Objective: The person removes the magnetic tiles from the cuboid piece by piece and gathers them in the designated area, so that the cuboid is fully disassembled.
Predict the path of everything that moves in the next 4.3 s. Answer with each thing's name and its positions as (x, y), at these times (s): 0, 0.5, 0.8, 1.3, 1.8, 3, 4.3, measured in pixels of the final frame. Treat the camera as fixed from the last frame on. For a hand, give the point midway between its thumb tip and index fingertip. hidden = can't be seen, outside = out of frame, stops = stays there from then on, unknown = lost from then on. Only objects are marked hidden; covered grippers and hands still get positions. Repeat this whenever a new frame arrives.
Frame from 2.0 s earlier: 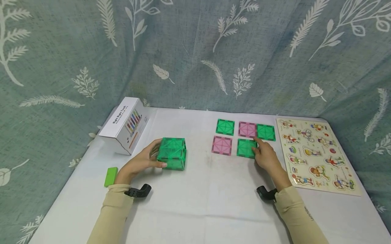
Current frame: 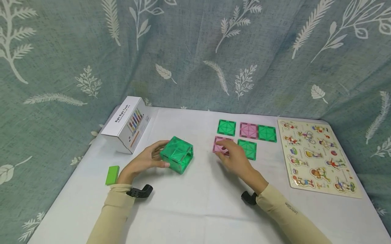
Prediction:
left hand: (163, 152) (167, 154) (168, 154) stops
right hand: (208, 148) (188, 151) (182, 150) (175, 153) (173, 155) (173, 152) (172, 156)

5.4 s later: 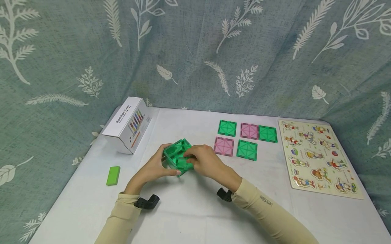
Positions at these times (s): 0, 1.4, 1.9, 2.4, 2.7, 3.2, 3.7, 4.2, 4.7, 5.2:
green square magnetic tile: (183, 159) (208, 168) (225, 162) (247, 151) (265, 152) (273, 153) stops
right hand: (178, 158) (199, 157) (219, 151) (246, 143) (260, 140) (267, 141) (266, 142) (266, 144) stops

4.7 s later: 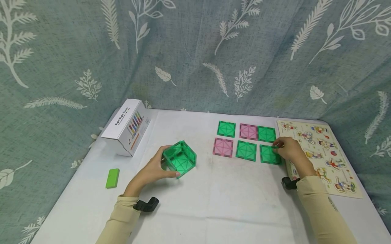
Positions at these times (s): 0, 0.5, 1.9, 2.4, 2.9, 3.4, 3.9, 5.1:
right hand: (265, 147) (265, 148) (216, 153) (192, 155) (181, 152) stops

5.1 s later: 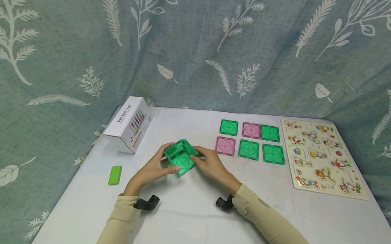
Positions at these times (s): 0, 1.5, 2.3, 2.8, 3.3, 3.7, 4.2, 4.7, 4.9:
green square magnetic tile: (191, 150) (193, 149) (193, 149) (193, 149) (194, 150) (194, 152) (195, 152) (201, 155) (203, 157)
right hand: (183, 151) (187, 149) (187, 149) (187, 150) (187, 150) (187, 151) (189, 151) (194, 154) (197, 154)

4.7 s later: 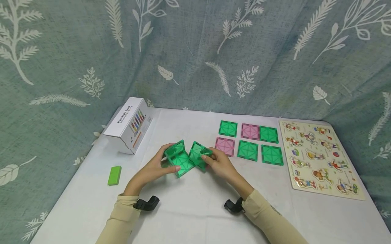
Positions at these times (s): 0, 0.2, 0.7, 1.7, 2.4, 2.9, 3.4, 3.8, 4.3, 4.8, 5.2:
green square magnetic tile: (200, 155) (202, 157) (211, 164) (220, 169) stops
right hand: (194, 154) (197, 155) (208, 157) (216, 160) (216, 162) (217, 161) (218, 161) (217, 162) (217, 163) (218, 163) (219, 159)

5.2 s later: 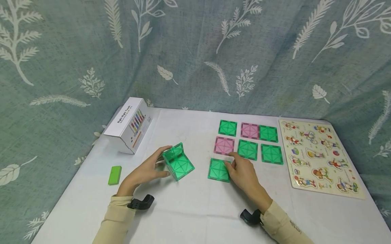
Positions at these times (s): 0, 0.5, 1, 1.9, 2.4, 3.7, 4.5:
right hand: (218, 158) (201, 162) (188, 165) (172, 176) (169, 177) (167, 179) (169, 183)

